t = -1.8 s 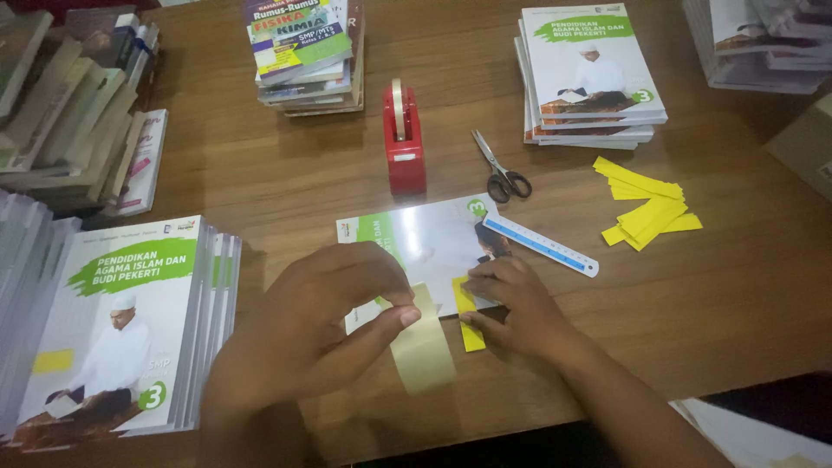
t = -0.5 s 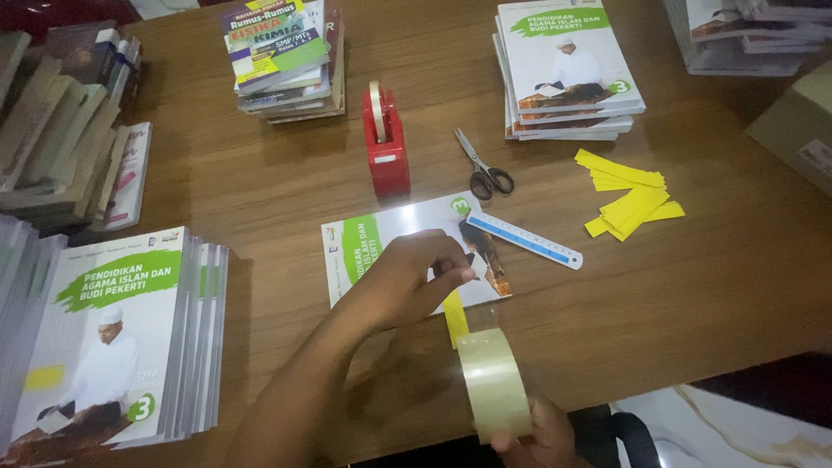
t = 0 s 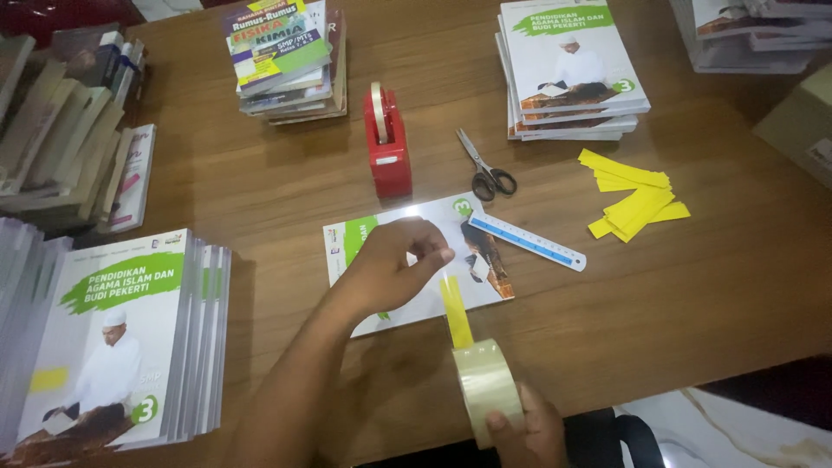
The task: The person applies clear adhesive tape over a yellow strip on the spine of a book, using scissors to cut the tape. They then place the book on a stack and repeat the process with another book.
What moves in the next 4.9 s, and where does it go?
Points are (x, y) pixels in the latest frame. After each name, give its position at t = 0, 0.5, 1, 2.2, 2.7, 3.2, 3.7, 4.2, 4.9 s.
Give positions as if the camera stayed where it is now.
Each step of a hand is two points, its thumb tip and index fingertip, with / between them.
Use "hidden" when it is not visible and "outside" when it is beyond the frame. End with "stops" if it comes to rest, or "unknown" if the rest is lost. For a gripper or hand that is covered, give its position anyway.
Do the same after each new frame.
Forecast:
left hand: (448, 252)/(442, 260) (448, 263)/(443, 269) (446, 275)/(440, 282) (447, 277)/(440, 282) (445, 277)/(436, 283) (447, 280)/(435, 286) (413, 268)/(420, 258) (436, 319)/(456, 271) (427, 320)/(437, 286)
right hand: (492, 411)/(486, 399) (488, 422)/(485, 401) (483, 423)/(478, 401) (476, 424)/(473, 395) (475, 421)/(470, 382) (480, 417)/(474, 379) (480, 439)/(489, 381) (486, 439)/(492, 393) (504, 419)/(488, 397)

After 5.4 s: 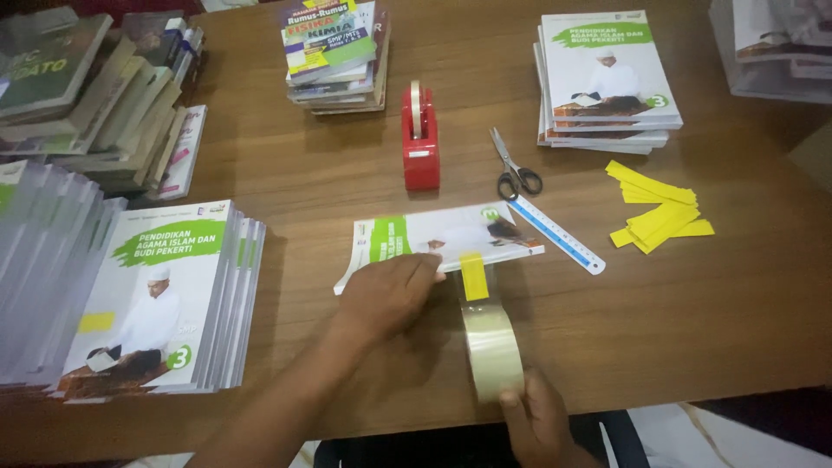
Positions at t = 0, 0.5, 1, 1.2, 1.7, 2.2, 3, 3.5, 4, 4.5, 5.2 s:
roll of wide clear tape: (493, 352) (506, 343) (451, 259) (443, 254) (436, 235) (449, 239) (458, 255) (463, 265) (446, 258) (446, 258) (439, 246)
white and green textbook: (439, 243) (448, 302) (438, 300) (438, 298) (436, 297) (436, 297) (436, 297) (436, 297) (432, 286) (437, 271) (384, 283)
yellow paper strip: (473, 273) (480, 256) (446, 237) (444, 238) (447, 238) (447, 238) hidden hidden (448, 227) (473, 237) (424, 287)
black-handled scissors: (512, 169) (512, 169) (512, 169) (512, 169) (512, 169) (512, 169) (512, 169) (512, 169) (512, 169) (512, 169) (528, 185)
left hand: (440, 276)/(431, 262) (436, 247)/(446, 240) (435, 286)/(426, 245) (436, 283)/(425, 242) (443, 304)/(449, 220) (446, 297)/(462, 230) (445, 291)/(452, 264) (446, 301)/(445, 266) (432, 308)/(423, 214) (397, 243)/(379, 197) (450, 285)/(417, 259)
right hand: (509, 391)/(499, 388) (517, 405)/(524, 363) (473, 315)/(471, 300) (478, 313)/(479, 297) (483, 322)/(477, 307) (486, 327)/(485, 298) (484, 310)/(477, 298) (487, 311)/(480, 302) (474, 356)/(497, 291) (530, 292)/(534, 270) (516, 202)/(541, 198)

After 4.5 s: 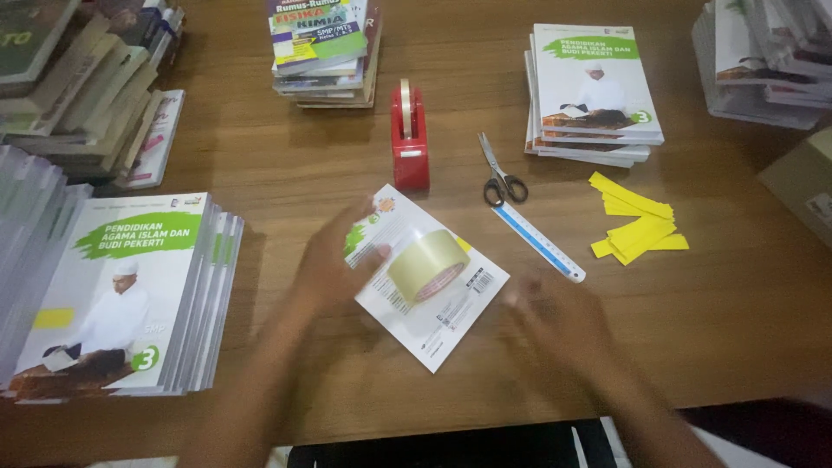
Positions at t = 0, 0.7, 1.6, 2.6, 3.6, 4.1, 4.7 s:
roll of wide clear tape: (428, 265) (432, 258) (362, 292) (335, 300) (337, 301) (327, 298) (449, 221)
white and green textbook: (424, 276) (374, 285) stops
yellow paper strip: (463, 244) (421, 288) stops
black-handled scissors: (499, 174) (517, 192) (440, 227) (409, 384) (400, 357) (395, 363) (551, 162)
left hand: (385, 247)/(367, 197) (437, 291)/(404, 263) (345, 300)/(337, 279) (322, 313)/(316, 289) (323, 312)/(315, 284) (312, 309)/(311, 282) (432, 208)/(424, 209)
right hand: (516, 299)/(520, 277) (505, 208)/(529, 206) (428, 252)/(426, 254) (430, 399)/(386, 431) (416, 364)/(383, 400) (401, 374)/(392, 404) (532, 216)/(554, 185)

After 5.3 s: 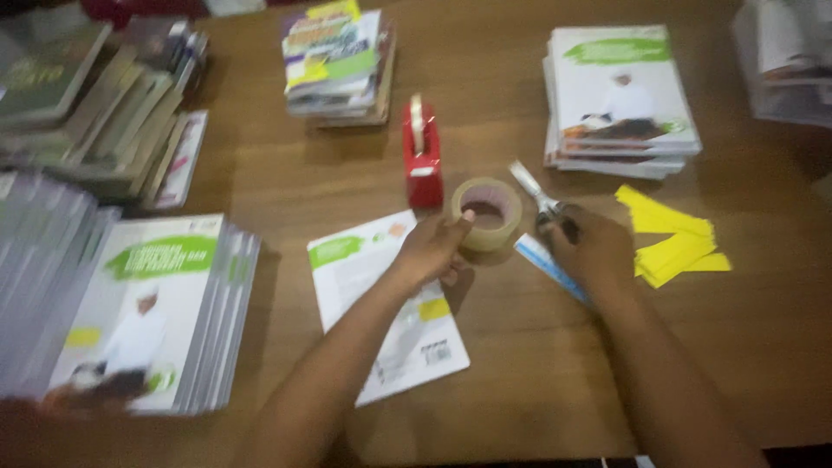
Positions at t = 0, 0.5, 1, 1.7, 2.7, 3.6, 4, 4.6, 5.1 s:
white and green textbook: (386, 307) (386, 307) (375, 298) (390, 302) (403, 341) (372, 297) (378, 295) (378, 295) (374, 287)
yellow paper strip: (434, 309) (434, 309) (429, 301) (434, 263) (429, 287) (406, 333) (406, 333) (406, 333) (395, 328)
left hand: (479, 218)/(456, 219) (391, 282)/(374, 241) (391, 277)/(370, 238) (419, 312)/(403, 256) (367, 298)/(372, 258) (370, 340)/(364, 308) (379, 292)/(386, 286) (389, 303)/(386, 276) (381, 288)/(378, 274)
right hand: (548, 225)/(562, 217) (467, 291)/(475, 266) (399, 384)/(400, 308) (432, 327)/(444, 256) (458, 306)/(461, 265) (421, 358)/(430, 327) (403, 336)/(433, 322) (417, 290)/(445, 306) (415, 292)/(419, 263)

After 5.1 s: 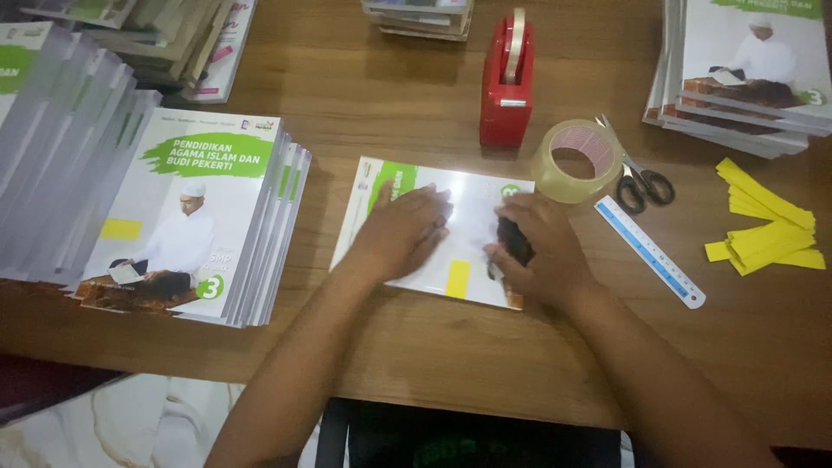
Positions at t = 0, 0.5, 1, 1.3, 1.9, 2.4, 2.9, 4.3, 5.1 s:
white and green textbook: (438, 231) (434, 234) (440, 223) (443, 222) (428, 224) (441, 209) (300, 193) (187, 181) (187, 181)
yellow paper strip: (458, 279) (435, 282) (405, 261) (405, 262) (377, 250) (363, 238) (185, 216) (130, 218) (130, 218)
white and green textbook: (761, 39) (761, 39) (761, 39) (761, 39) (761, 39) (761, 39) (761, 39) (761, 39) (797, 48)
left hand: (445, 234)/(443, 218) (400, 285)/(365, 247) (451, 329)/(375, 259) (440, 327)/(379, 264) (388, 298)/(361, 257) (346, 297)/(330, 243) (167, 274)/(146, 235) (481, 240)/(475, 205) (698, 120)/(735, 80)
right hand: (489, 245)/(499, 213) (485, 247)/(513, 198) (497, 245)/(517, 240) (498, 249)/(520, 247) (476, 265)/(494, 254) (476, 275)/(473, 239) (316, 248)/(319, 214) (501, 205)/(499, 204) (765, 123)/(756, 132)

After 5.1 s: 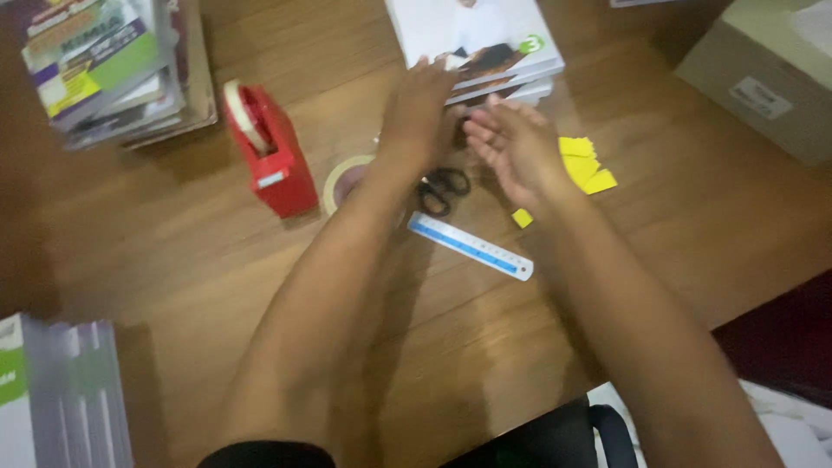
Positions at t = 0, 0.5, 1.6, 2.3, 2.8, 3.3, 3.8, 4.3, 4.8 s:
white and green textbook: (474, 26) (495, 65) (365, 321) (350, 278) stops
yellow paper strip: hidden hidden hidden (554, 148) (546, 143) (552, 148) (538, 182) (378, 338) (364, 350)
left hand: (453, 108)/(457, 64) (434, 190)/(431, 156) (371, 414)/(335, 349) (452, 322)/(438, 265) (531, 207)/(526, 170) (511, 164)/(517, 127) (373, 312)/(361, 272) (333, 322)/(321, 279) (371, 361)/(356, 300)
right hand: (492, 99)/(495, 104) (507, 121)/(505, 124) (494, 252)/(499, 233) (575, 159)/(589, 141) (587, 159)/(589, 144) (601, 151)/(602, 140) (565, 163)/(578, 145) (360, 303)/(351, 294) (453, 265)/(470, 242)

